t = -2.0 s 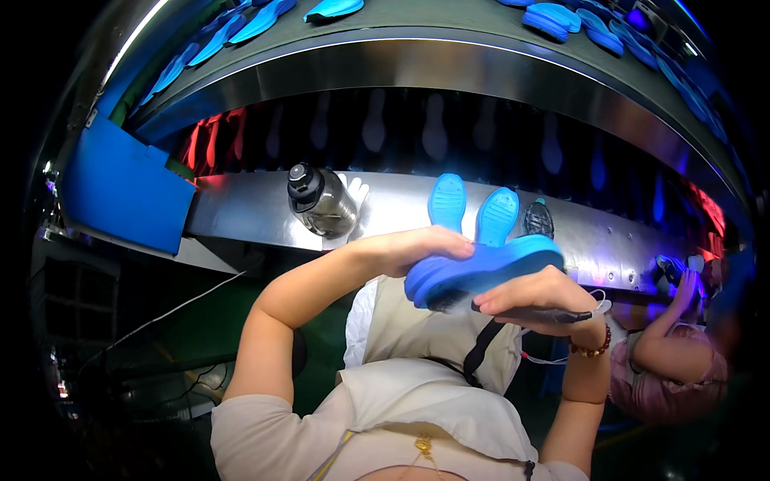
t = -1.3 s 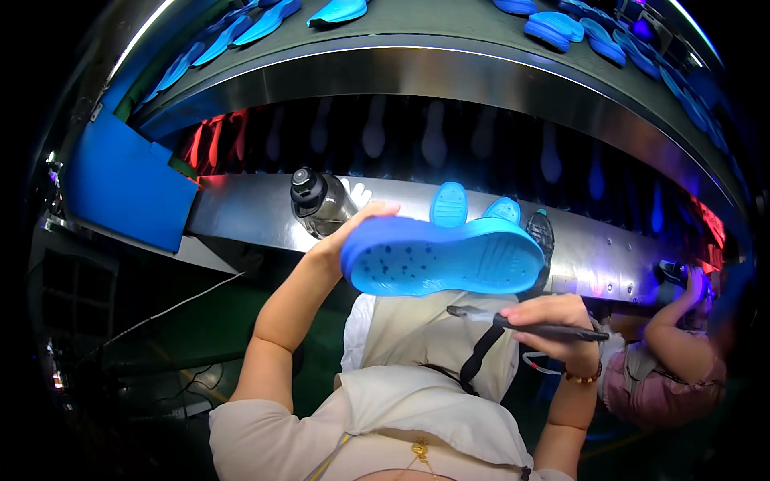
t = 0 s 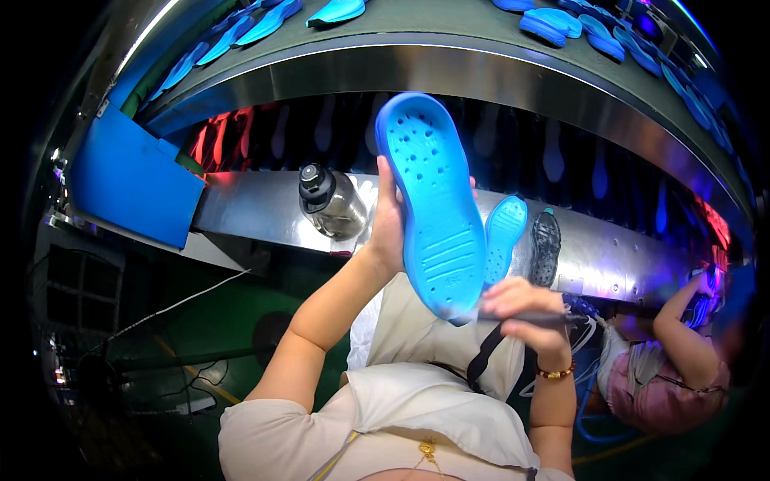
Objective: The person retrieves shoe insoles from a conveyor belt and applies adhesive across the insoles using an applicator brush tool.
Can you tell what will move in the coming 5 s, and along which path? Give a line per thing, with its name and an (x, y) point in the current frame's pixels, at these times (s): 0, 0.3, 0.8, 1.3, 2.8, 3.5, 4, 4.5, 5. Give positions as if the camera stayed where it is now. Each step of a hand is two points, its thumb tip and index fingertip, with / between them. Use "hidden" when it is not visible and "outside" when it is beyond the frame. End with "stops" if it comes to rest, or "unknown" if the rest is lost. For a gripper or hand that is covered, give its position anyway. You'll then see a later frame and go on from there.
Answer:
adhesive applicator brush: (511, 316) (506, 299) (520, 294) (517, 308) (574, 249) hidden hidden hidden (583, 267)
blue shoe sole: (432, 207) (483, 190) (490, 176) (504, 222) (469, 126) outside stops
blue shoe sole: hidden hidden hidden hidden outside outside outside (482, 25) (464, 237)
blue shoe sole: (550, 25) (550, 25) (550, 25) (550, 25) (550, 25) (543, 9) outside stops
left hand: (377, 154)/(461, 160) (414, 204)/(473, 200) (424, 189)/(475, 185) (456, 197)/(490, 212) (408, 116)/(457, 110) (548, 38)/(534, 18) (587, 17)/outside (452, 25)/(438, 24) (453, 233)/(480, 235)
right hand: (501, 330)/(498, 314) (495, 307)/(499, 290) (501, 303)/(503, 285) (503, 311)/(499, 296) (573, 247)/(565, 233) (549, 129)/(577, 93) (550, 135)/(578, 99) (557, 156)/(579, 110) (578, 267)/(578, 251)

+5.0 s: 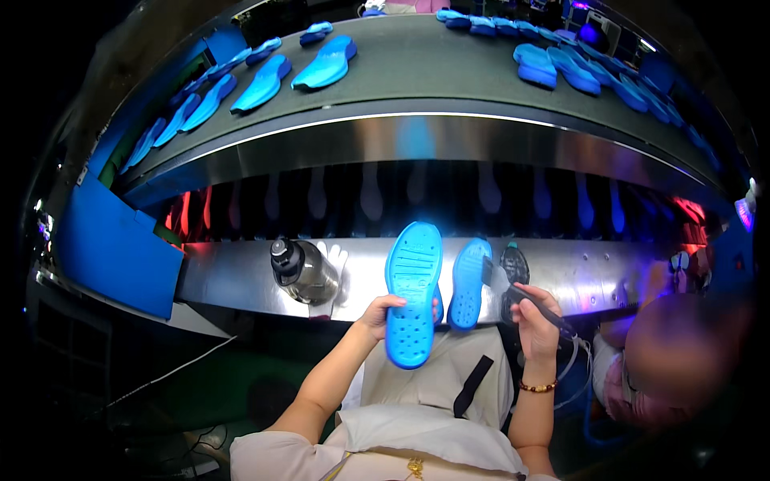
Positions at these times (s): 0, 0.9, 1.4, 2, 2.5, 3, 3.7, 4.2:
adhesive applicator brush: (529, 301) (458, 343) (477, 338) (486, 345) (489, 338) (490, 327) (492, 354) (512, 337)
blue shoe sole: (413, 295) (422, 294) (439, 310) (418, 278) (399, 258) (402, 250) (488, 276) (470, 317)
left hand: (401, 293)/(430, 289) (381, 270)/(436, 271) (391, 272)/(451, 275) (354, 263)/(438, 253) (330, 254)/(412, 231) (334, 235)/(421, 222) (427, 278)/(464, 280) (443, 298)/(460, 308)
right hand: (524, 301)/(523, 287) (446, 342)/(446, 332) (462, 347)/(452, 334) (470, 355)/(464, 340) (475, 346)/(473, 333) (485, 337)/(479, 323) (487, 359)/(478, 346) (497, 356)/(488, 341)

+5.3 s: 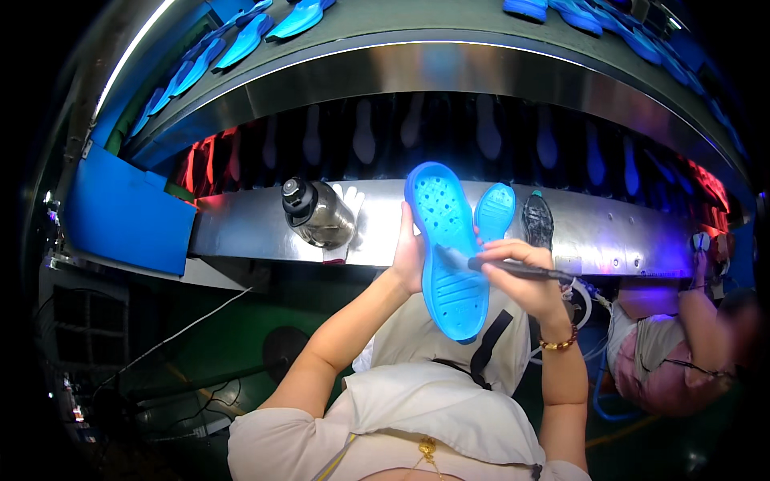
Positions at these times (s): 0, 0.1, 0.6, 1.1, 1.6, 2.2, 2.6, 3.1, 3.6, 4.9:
adhesive applicator brush: (503, 265) (494, 312) (521, 285) (503, 265) (513, 281) (516, 292) (508, 308) (540, 280) (506, 232) (553, 221)
blue shoe sole: (446, 251) (436, 242) (419, 225) (436, 177) (452, 162) (489, 197) (489, 258) (466, 252) (484, 226) (416, 69)
left hand: (402, 203)/(468, 211) (388, 198)/(459, 200) (353, 183)/(432, 172) (389, 192)/(445, 177) (396, 186)/(444, 171) (432, 183)/(474, 192) (469, 228)/(484, 242) (444, 229)/(456, 237) (461, 220)/(473, 218) (349, 69)/(400, 62)
right hand: (488, 270)/(485, 256) (476, 309)/(476, 299) (498, 306)/(494, 293) (500, 275)/(494, 257) (490, 298)/(487, 281) (494, 316)/(491, 301) (507, 309)/(495, 301) (527, 291)/(518, 280) (478, 234)/(478, 240) (588, 227)/(563, 219)

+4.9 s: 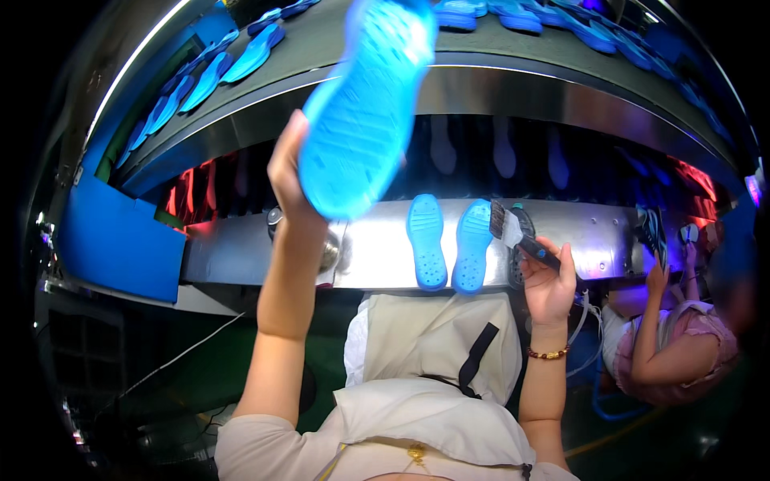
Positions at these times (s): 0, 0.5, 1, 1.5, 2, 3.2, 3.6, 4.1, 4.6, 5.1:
adhesive applicator brush: (527, 244) (543, 276) (540, 278) (520, 274) (489, 229) (481, 308) (501, 309) (500, 317) (495, 310) (511, 337)
blue shoe sole: (366, 106) (316, 34) stops
blue shoe sole: (457, 14) (457, 14) (424, 54) (430, 265) (446, 277) (422, 259) (400, 234) (399, 230) (475, 248) (453, 288)
left hand: (296, 118)/(350, 99) (450, 16)/outside (389, 58)/(389, 58) (418, 260)/(449, 261) (399, 250)/(461, 252) (364, 245)/(442, 240) (336, 229)/(414, 208) (334, 218)/(416, 201) (423, 254)/(458, 250) (423, 267)/(444, 277)
right hand: (565, 247)/(537, 241) (543, 278)/(542, 262) (543, 280)/(542, 268) (523, 277)/(517, 261) (472, 233)/(470, 223) (475, 316)/(469, 299) (482, 324)/(480, 308) (488, 327)/(483, 311) (485, 334)/(476, 316) (504, 343)/(495, 334)

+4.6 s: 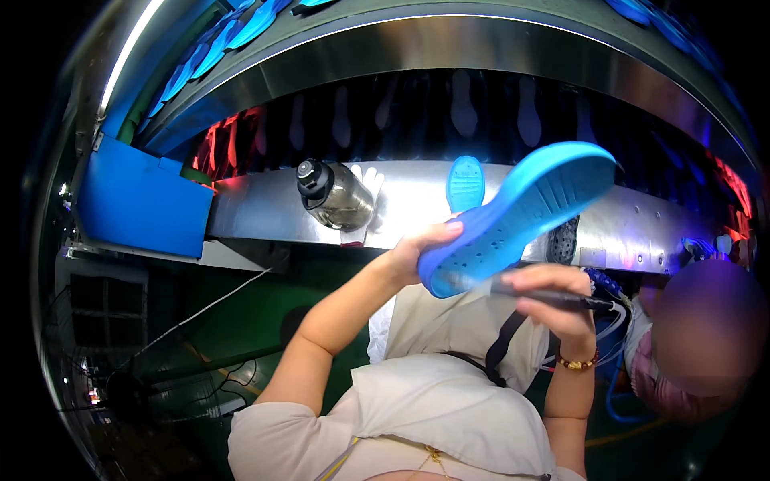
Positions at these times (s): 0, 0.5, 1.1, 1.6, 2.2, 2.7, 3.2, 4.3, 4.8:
adhesive applicator brush: (527, 292) (540, 326) (545, 326) (488, 336) (500, 317) (508, 282) (501, 289) (536, 267) hidden
blue shoe sole: (515, 219) (487, 259) (446, 235) (436, 218) (427, 198) (467, 165) (478, 152) (490, 212) (476, 91)
left hand: (455, 219)/(494, 219) (454, 233)/(476, 246) (386, 182)/(434, 197) (382, 179)/(455, 176) (358, 151)/(440, 149) (411, 185)/(456, 173) (399, 164)/(458, 157) (441, 189)/(477, 206) (378, 85)/(447, 80)
right hand: (512, 317)/(506, 296) (531, 331)/(523, 319) (529, 327)/(529, 308) (480, 321)/(478, 312) (493, 321)/(491, 306) (491, 296)/(492, 278) (485, 305)/(484, 288) (538, 273)/(531, 250) (642, 217)/(634, 182)

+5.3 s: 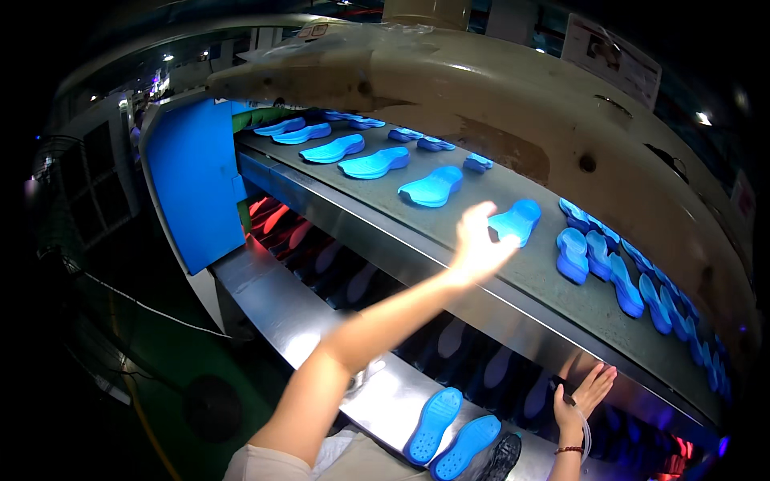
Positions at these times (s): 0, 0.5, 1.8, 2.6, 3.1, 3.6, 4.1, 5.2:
adhesive applicator brush: hidden hidden hidden hidden hidden outside (493, 469) outside
blue shoe sole: (515, 222) (509, 226) (529, 227) (587, 227) (587, 227) hidden hidden hidden
blue shoe sole: (573, 255) (573, 255) (573, 255) (630, 289) stops
blue shoe sole: (433, 426) (433, 426) (433, 426) (433, 426) (433, 426) (437, 423) (442, 457) (439, 453)
left hand: (510, 240)/(491, 208) (426, 212)/(407, 166) (517, 251)/(503, 212) (620, 315)/(615, 282) (505, 427)/(520, 398) (418, 446)/(416, 442) (438, 436)/(458, 457) (422, 411)/(469, 432)
right hand: (566, 388)/(605, 363) (571, 391)/(605, 371) (558, 390)/(596, 371) (549, 387)/(585, 367) (569, 406)/(598, 382) outside/(513, 478) (494, 472)/(497, 462) outside/(469, 471)

